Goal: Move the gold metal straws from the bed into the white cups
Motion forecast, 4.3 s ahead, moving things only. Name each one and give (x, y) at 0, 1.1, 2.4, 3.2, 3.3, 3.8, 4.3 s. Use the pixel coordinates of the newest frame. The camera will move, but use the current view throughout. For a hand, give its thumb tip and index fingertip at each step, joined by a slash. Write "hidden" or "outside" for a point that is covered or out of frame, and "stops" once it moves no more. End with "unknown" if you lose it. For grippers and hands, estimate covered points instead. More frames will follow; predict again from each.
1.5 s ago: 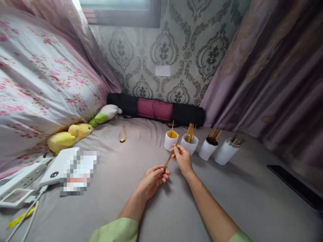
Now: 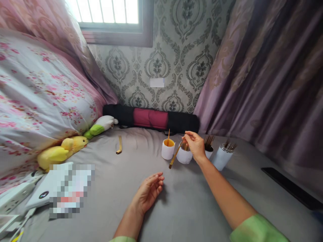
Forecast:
gold metal straw: (175, 155) (178, 134) (171, 139) (170, 139) (170, 139) (174, 139) (174, 139)
right hand: (186, 134)/(185, 133) (185, 120)/(185, 118) (173, 128)/(172, 127) (172, 131)/(171, 129) (172, 131)/(171, 129) (176, 132)/(173, 127) (182, 135)/(179, 131)

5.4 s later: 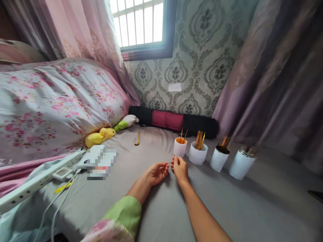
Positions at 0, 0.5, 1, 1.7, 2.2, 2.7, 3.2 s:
left hand: (167, 165)/(168, 163) (161, 152)/(163, 152) unknown

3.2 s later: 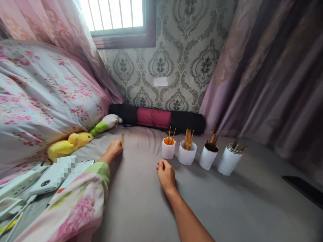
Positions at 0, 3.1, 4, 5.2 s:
gold metal straw: (123, 141) hidden (131, 143) (146, 160)

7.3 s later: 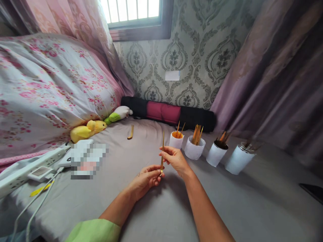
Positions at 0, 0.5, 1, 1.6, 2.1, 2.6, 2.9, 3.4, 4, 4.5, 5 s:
gold metal straw: (163, 153) (165, 153) (168, 153) (168, 155) (180, 144) (190, 121) (183, 121) (180, 126) (179, 127) (179, 128) (179, 130)
left hand: (162, 171)/(164, 168) (160, 171)/(161, 165) (160, 174)/(162, 167) (160, 173)/(160, 169) (158, 165)/(160, 165) (158, 161)/(160, 162) (157, 161)/(160, 161) stops
right hand: (162, 153)/(160, 149) (165, 148)/(163, 148) (173, 141)/(173, 136) (175, 139)/(179, 135) (189, 128)/(193, 127) (201, 106)/(204, 104) (191, 106)/(192, 103) (185, 112)/(185, 110) (183, 117)/(183, 115) (181, 119)/(181, 117) (181, 123)/(181, 121)

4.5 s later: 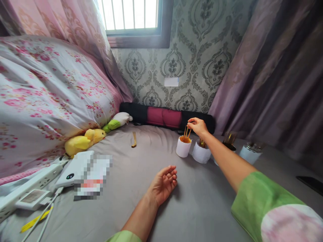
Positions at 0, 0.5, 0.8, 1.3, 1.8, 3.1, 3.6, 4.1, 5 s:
left hand: (171, 167)/(174, 167) (171, 167)/(174, 167) (171, 166)/(174, 167) (171, 167)/(174, 167) (171, 166)/(174, 167) (171, 167)/(174, 168) (171, 167)/(173, 168) (176, 172)/(176, 171) (133, 147)/(134, 147)
right hand: (188, 123)/(188, 122) (188, 127)/(187, 125) (187, 127)/(186, 126) (188, 126)/(187, 126) (194, 120)/(192, 122) unknown

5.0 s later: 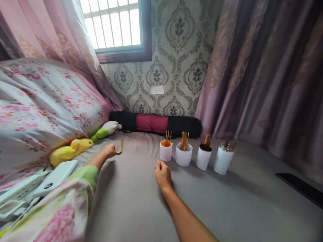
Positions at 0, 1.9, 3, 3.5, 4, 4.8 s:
left hand: (116, 153)/(116, 153) (122, 152)/(123, 150) stops

